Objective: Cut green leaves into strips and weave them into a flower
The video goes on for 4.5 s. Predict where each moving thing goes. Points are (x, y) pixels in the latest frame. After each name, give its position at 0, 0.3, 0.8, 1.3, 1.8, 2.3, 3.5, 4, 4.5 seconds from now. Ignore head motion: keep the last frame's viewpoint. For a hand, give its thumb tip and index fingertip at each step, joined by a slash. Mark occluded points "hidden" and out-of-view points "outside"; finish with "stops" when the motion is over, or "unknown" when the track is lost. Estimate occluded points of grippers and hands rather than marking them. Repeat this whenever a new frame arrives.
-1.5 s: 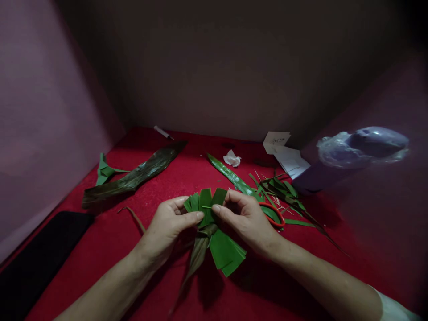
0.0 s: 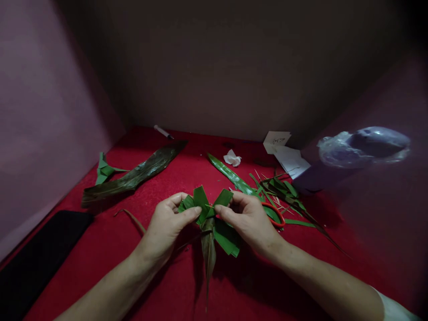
woven green leaf flower: (208, 224) (208, 225) (208, 225) (206, 224) (208, 225) (209, 228) (209, 231) stops
left hand: (204, 208)/(202, 205) (204, 208)/(203, 207) (205, 209)/(203, 209) (205, 211)/(204, 211) (205, 208)/(201, 209) (206, 209)/(208, 211) (207, 213)/(216, 205) (207, 213)/(215, 208) (208, 215)/(213, 212)

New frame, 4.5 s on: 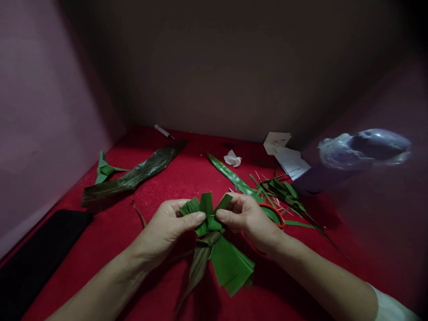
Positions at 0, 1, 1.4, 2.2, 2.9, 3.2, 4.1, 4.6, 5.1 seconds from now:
woven green leaf flower: (211, 234) (205, 227) (207, 228) (208, 226) (203, 223) (202, 223) (202, 225) (207, 229) (204, 226)
thin wooden toothpick: (213, 215) (213, 208) (213, 209) (208, 208) (205, 206) (203, 206) (206, 208) stops
left hand: (208, 216)/(214, 213) (202, 207)/(205, 209) (205, 208)/(210, 207) (205, 212)/(210, 202) (200, 205)/(204, 197) (202, 203)/(205, 196) (206, 212)/(206, 203) (210, 214)/(213, 203) (205, 209)/(208, 197)
right hand: (215, 216)/(219, 216) (219, 207)/(228, 213) (219, 208)/(227, 213) (217, 207)/(224, 211) (216, 207)/(220, 206) (214, 211)/(218, 209) (213, 211)/(220, 214) (212, 214)/(214, 211) (213, 212)/(219, 207)

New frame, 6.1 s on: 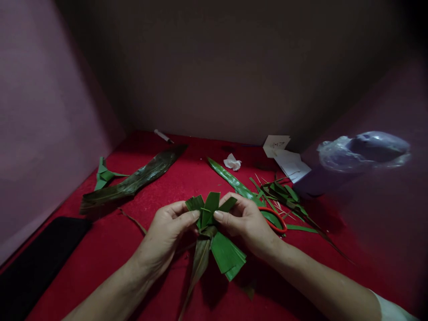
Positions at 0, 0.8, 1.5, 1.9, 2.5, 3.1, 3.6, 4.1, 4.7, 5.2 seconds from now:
left hand: (203, 213)/(207, 209) (203, 209)/(207, 208) (200, 206)/(202, 207) (198, 205)/(201, 205) (197, 205)/(202, 201) (201, 208)/(204, 210) (204, 215)/(205, 214) (203, 214)/(205, 215) (203, 209)/(204, 212) (200, 210)/(201, 213)
right hand: (214, 213)/(224, 214) (213, 215)/(221, 218) (213, 216)/(218, 220) (214, 218)/(222, 223) (215, 219)/(222, 222) (214, 217)/(218, 221) (214, 217)/(224, 216) (214, 217)/(223, 216) (216, 223)/(221, 213) (216, 218)/(221, 214)

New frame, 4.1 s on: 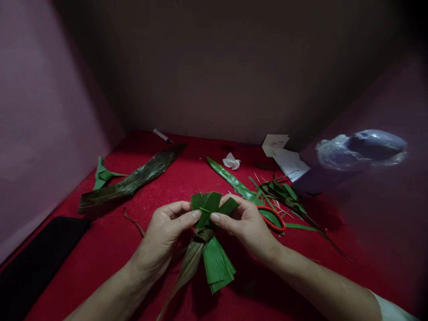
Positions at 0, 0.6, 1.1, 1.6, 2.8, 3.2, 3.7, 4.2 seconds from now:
thin wooden toothpick: (205, 210) (205, 211) (205, 211) (209, 219) stops
right hand: (212, 216)/(221, 215) (215, 222)/(220, 212) (215, 216)/(220, 213) (213, 223)/(224, 217) (213, 216)/(219, 224) (214, 218)/(222, 228) (216, 222)/(225, 226) (214, 224)/(221, 228)

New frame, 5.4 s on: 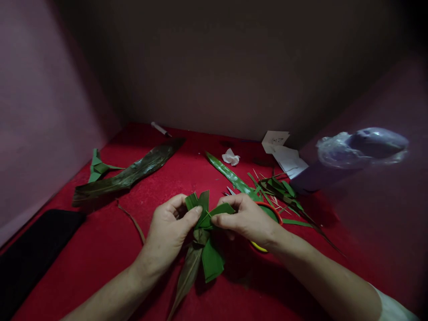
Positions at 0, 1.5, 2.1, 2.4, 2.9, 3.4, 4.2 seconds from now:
woven green leaf flower: (202, 233) (205, 233) (205, 235) (207, 236) (208, 237) (208, 234) (212, 239)
left hand: (203, 208)/(202, 208) (205, 208)/(204, 210) (205, 209)/(202, 211) (207, 211)/(198, 218) (206, 210)/(196, 219) (206, 211)/(200, 216) (208, 215)/(200, 219)
right hand: (214, 222)/(220, 225) (216, 219)/(220, 224) (217, 221)/(221, 224) (218, 221)/(221, 223) (217, 221)/(222, 223) (215, 215)/(214, 217) (217, 220)/(218, 223)

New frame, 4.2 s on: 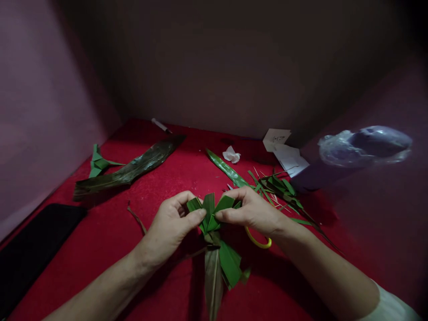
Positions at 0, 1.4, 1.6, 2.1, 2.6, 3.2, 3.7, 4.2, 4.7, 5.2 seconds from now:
woven green leaf flower: (212, 235) (214, 242) stops
left hand: (208, 211)/(200, 215) (211, 215)/(206, 218) (212, 217)/(205, 219) (212, 217)/(207, 217) (215, 221)/(209, 220) (213, 221)/(210, 221) (214, 219)/(208, 220) (215, 219)/(208, 220) (213, 219)/(208, 217) (212, 219)/(206, 220)
right hand: (217, 217)/(218, 219) (220, 224)/(223, 227) (220, 226)/(220, 228) (217, 227)/(224, 229) (219, 231)/(225, 233) (218, 229)/(224, 232) (220, 227)/(222, 231) (221, 228)/(222, 231) (218, 228)/(226, 232) (217, 227)/(221, 228)

